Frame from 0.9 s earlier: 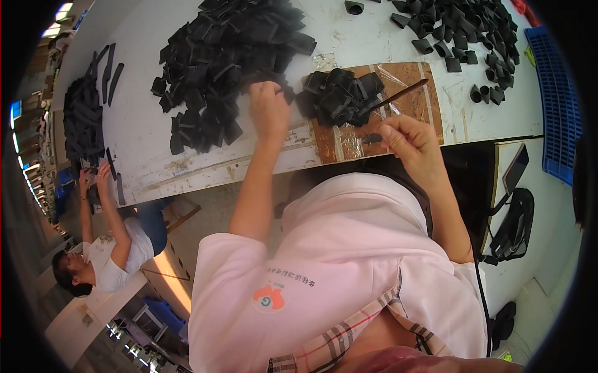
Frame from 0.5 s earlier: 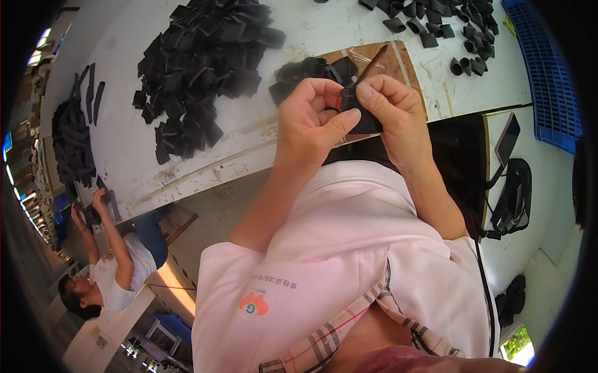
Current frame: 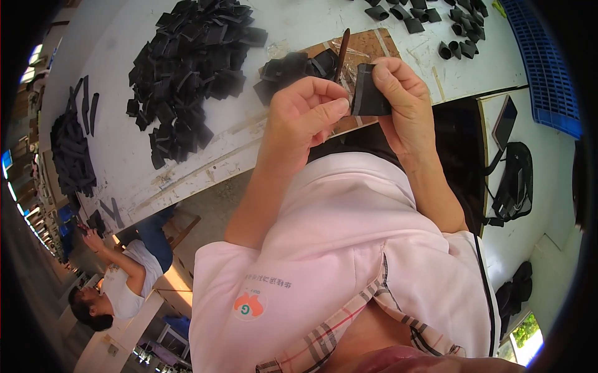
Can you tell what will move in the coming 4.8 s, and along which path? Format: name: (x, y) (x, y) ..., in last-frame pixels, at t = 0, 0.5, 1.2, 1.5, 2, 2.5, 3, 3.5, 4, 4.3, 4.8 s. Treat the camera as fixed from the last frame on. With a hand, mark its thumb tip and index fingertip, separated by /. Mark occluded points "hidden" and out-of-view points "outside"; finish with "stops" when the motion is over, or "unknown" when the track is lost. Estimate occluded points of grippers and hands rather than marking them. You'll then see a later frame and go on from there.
small black fabric sleeve: (371, 91) (373, 126) (359, 130) (366, 108) (349, 100) (347, 88) (344, 58) (322, 45) (321, 49) (328, 49) (322, 48)
left hand: (343, 99)/(345, 96) (346, 107)/(364, 125) (354, 110)/(357, 115) (358, 107)/(356, 105) (342, 95)/(331, 85) (328, 84)/(330, 76) (329, 65)/(320, 41) (282, 37)/(290, 30) (282, 46)/(292, 40) (289, 48)/(298, 42) (283, 46)/(296, 40)
right hand: (379, 72)/(369, 71) (370, 113)/(393, 113) (365, 155)/(377, 141) (377, 117)/(383, 101) (360, 99)/(362, 95) (362, 71)/(360, 92) (354, 35)/(355, 55) (335, 63)/(340, 47) (351, 50)/(334, 43) (366, 53)/(354, 46) (338, 61)/(351, 51)

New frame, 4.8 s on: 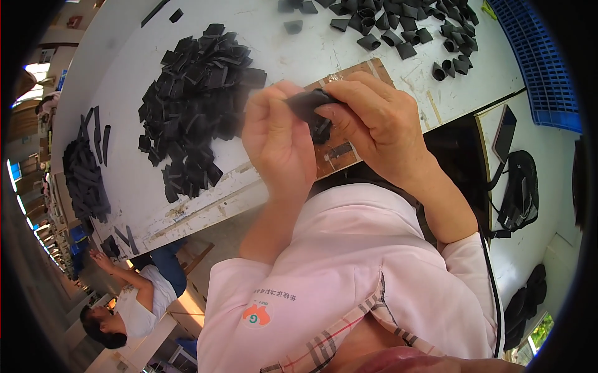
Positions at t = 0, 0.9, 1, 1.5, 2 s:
small black fabric sleeve: (310, 104) (318, 97) (324, 95) hidden hidden
small black fabric sleeve: hidden hidden hidden (282, 114) (340, 137)
left hand: (275, 105)/(286, 98) (297, 104)/(295, 98) (286, 110)/(281, 101) (295, 131)/(292, 130) (315, 155)/(310, 140)
right hand: (327, 113)/(337, 103) (341, 111)/(343, 103) (352, 116)/(353, 104) (385, 12)/(375, 17) (346, 121)/(334, 123)

